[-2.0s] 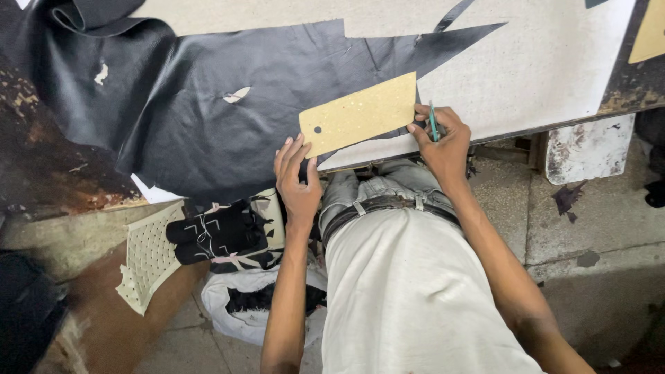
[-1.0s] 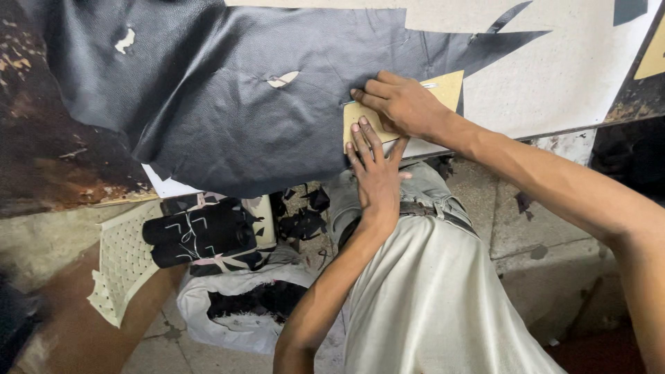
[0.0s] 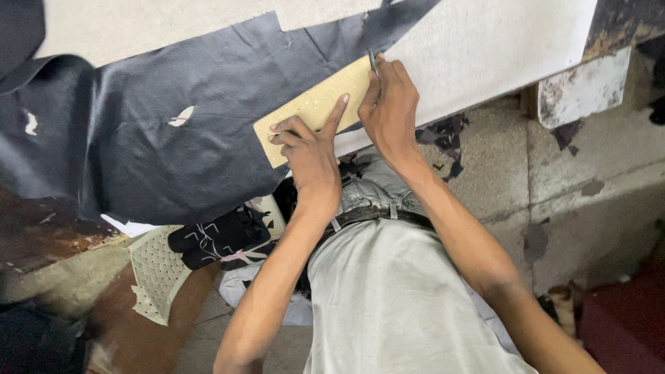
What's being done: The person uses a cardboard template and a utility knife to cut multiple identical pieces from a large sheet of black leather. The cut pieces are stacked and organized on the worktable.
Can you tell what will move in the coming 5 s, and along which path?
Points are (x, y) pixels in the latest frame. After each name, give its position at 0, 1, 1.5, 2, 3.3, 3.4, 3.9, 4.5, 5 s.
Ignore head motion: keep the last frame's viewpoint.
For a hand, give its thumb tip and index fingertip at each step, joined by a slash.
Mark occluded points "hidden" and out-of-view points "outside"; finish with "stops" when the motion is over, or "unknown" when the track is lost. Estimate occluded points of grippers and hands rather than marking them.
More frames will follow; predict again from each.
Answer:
teal utility knife: (374, 66) (319, 139) (295, 170) (359, 134) (514, 78) (520, 77) (391, 77) (344, 47) (348, 74)
cardboard template with handwritten marking: (315, 111) (330, 113) (338, 114) (344, 101) outside outside (301, 53) (247, 58) (244, 60)
rectangular black leather piece: hidden hidden hidden hidden outside outside outside (529, 4) (529, 4)
right hand: (377, 78)/(376, 61) (272, 143)/(266, 131) (313, 188)/(299, 165) (318, 158)/(297, 148) (500, 66)/(506, 45) (511, 57)/(521, 47) (365, 73)/(363, 60) (325, 54)/(328, 46) (328, 77)/(331, 64)

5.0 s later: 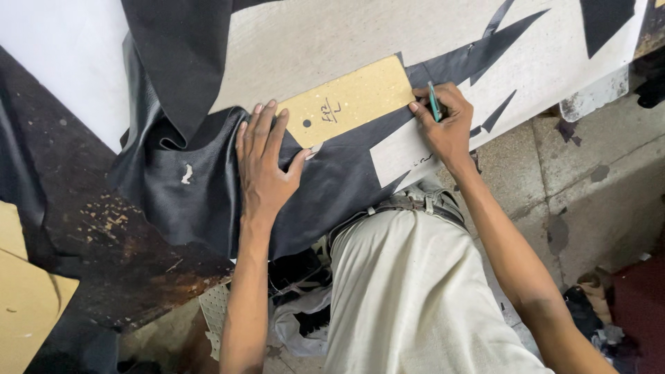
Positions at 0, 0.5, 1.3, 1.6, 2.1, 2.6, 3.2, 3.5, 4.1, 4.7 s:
teal utility knife: (433, 102) (433, 77) (431, 131) (534, 167) hidden hidden (379, 135) (514, 81) (552, 8) (641, 25)
cardboard template with handwritten marking: (345, 102) (350, 99) (343, 99) (360, 96) (360, 103) (360, 101) (359, 100) (351, 98) (327, 10) (327, 10)
rectangular black leather piece: (607, 23) (607, 23) (607, 23) (607, 23) (607, 23) (607, 23) (607, 23) (607, 23) outside outside
rectangular black leather piece: hidden hidden hidden hidden hidden hidden hidden hidden (320, 70) (599, 1)
pointed black leather scrap: hidden hidden (453, 65) (469, 122) hidden hidden (484, 41) stops
left hand: (309, 154)/(285, 112) (326, 145)/(311, 105) (379, 145)/(383, 85) (302, 114)/(343, 84) (320, 94)/(332, 81) unknown
right hand: (413, 107)/(416, 96) (423, 89)/(423, 73) (433, 134)/(428, 126) (460, 140)/(459, 144) (292, 135)/(284, 115) (323, 176)/(307, 143) (333, 160)/(314, 145) (455, 105)/(431, 86) (555, 14)/outside (619, 7)/outside

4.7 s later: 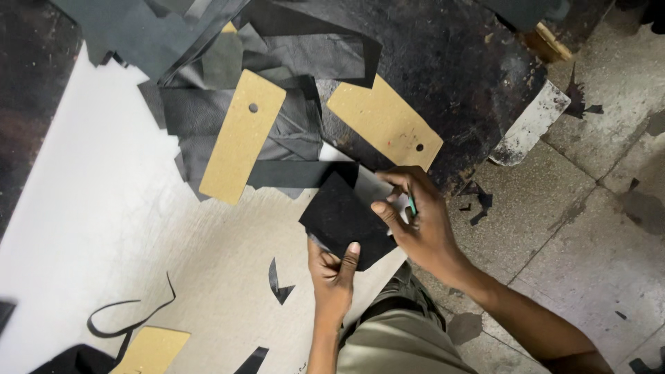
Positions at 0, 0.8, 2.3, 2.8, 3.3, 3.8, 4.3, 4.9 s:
teal utility knife: (412, 203) hidden (271, 324) (305, 277) (321, 272) (323, 273) (334, 173) (321, 274)
large black leather sheet: (68, 362) hidden outside outside outside outside outside outside
plain cardboard template with hole: (386, 122) (386, 122) (386, 122) (386, 122) (386, 122) (386, 122) (386, 122) (439, 120)
left hand: (358, 242)/(326, 208) (280, 281)/(254, 282) outside (130, 355)/(84, 366) (231, 372)/outside (242, 358)/(203, 372) (308, 280)/(272, 272) (275, 358)/(245, 357)
right hand: (378, 204)/(382, 180) outside (267, 340)/(276, 323) (290, 283)/(296, 278) (310, 281)/(325, 276) (313, 281)/(318, 272) (320, 177)/(330, 166) (426, 121)/(439, 108)

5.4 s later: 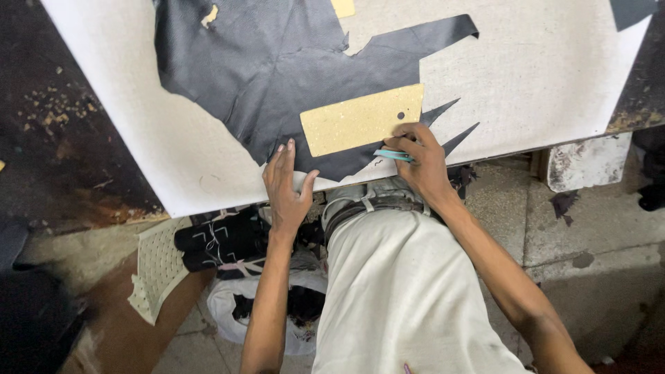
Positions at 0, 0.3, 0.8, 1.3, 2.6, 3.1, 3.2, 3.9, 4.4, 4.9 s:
teal utility knife: (394, 155) (446, 130) (444, 138) (443, 136) (454, 79) (415, 100) (414, 111) (374, 180) (385, 184) (397, 187)
plain cardboard template with hole: (362, 121) (366, 121) (362, 131) (361, 132) (366, 134) (355, 134) (354, 135) (376, 133) (382, 132) (381, 132)
left hand: (317, 172)/(292, 144) (323, 175)/(315, 151) (328, 181)/(319, 163) (323, 181)/(318, 165) (374, 181)/(381, 130) (349, 170)/(385, 121) (345, 166)/(384, 121) (337, 128)/(389, 120) (332, 127)/(393, 104) (345, 123)/(404, 105)
right hand: (393, 150)/(391, 139) (417, 134)/(425, 117) (415, 139)/(419, 129) (416, 137)/(419, 132) (473, 93)/(456, 73) (417, 113)/(420, 92) (416, 133)/(421, 111) (379, 192)/(371, 175) (320, 173)/(317, 154) (350, 195)/(333, 173)

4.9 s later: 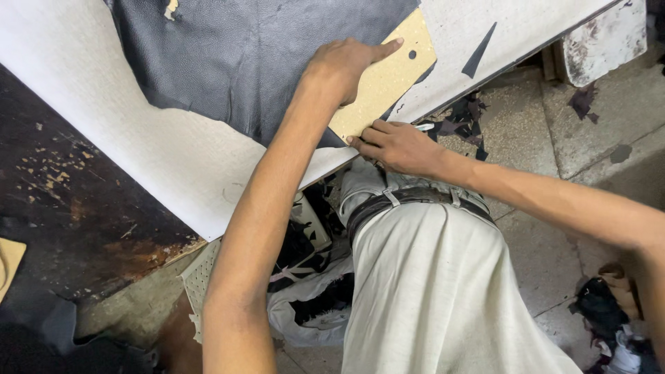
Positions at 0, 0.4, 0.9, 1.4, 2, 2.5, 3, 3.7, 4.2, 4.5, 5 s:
teal utility knife: (422, 128) (464, 61) (475, 34) (532, 47) (465, 39) (631, 14) outside outside (430, 7) (426, 9) outside
large black leather sheet: (239, 62) (239, 62) (239, 62) (287, 26) (262, 18) (257, 26) (240, 34) (225, 52) stops
plain cardboard template with hole: (384, 77) (393, 72) (424, 37) (516, 8) (490, 21) outside outside (316, 42) (331, 21) (339, 22) (323, 40)
rectangular black leather piece: hidden hidden hidden (454, 25) (410, 48) outside outside stops
left hand: (343, 83)/(400, 38) (352, 94)/(398, 45) (381, 106)/(357, 63) (447, 62)/(452, 38) (359, 65)/(341, 36) (256, 108)/(243, 102) (209, 100)/(209, 108) (311, 110)/(280, 90) (322, 114)/(291, 90) (323, 114)/(291, 92) (334, 111)/(298, 84)
right hand: (374, 155)/(350, 139) (421, 101)/(384, 105) (474, 39)/(463, 31) (513, 21)/(484, 37) (450, 50)/(448, 49) outside/(624, 1) outside outside (403, 27)/(407, 19) (403, 29)/(411, 22) (410, 22)/(412, 10)

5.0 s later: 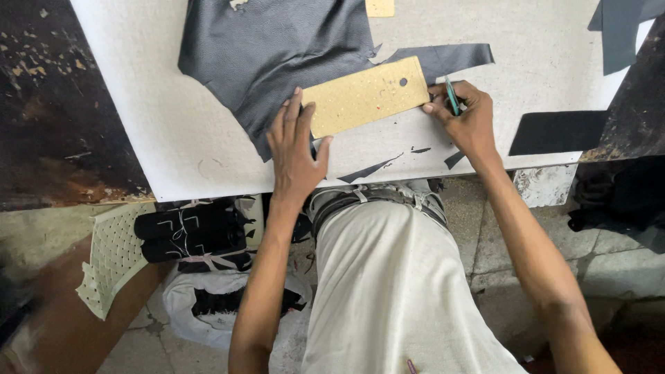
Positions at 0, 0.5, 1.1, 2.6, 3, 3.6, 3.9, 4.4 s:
teal utility knife: (453, 98) (387, 74) (522, 53) hidden (343, 174) (572, 147) (566, 153) (543, 154)
plain cardboard template with hole: (364, 98) (362, 95) (366, 87) hidden (382, 102) (450, 168) stops
rectangular black leather piece: (559, 132) (559, 132) (559, 132) (559, 132) (559, 132) (551, 127) (546, 130) (533, 116)
rectangular black leather piece: hidden hidden hidden hidden hidden (375, 88) (376, 124) (380, 93)
left hand: (333, 142)/(316, 106) (392, 159)/(370, 114) (386, 159)/(384, 104) unknown
right hand: (424, 107)/(429, 98) (335, 103)/(313, 79) (459, 76)/(442, 48) (311, 128)/(307, 111) (360, 183)/(353, 170) (547, 127)/(570, 141) (539, 128)/(579, 138) (509, 144)/(525, 113)

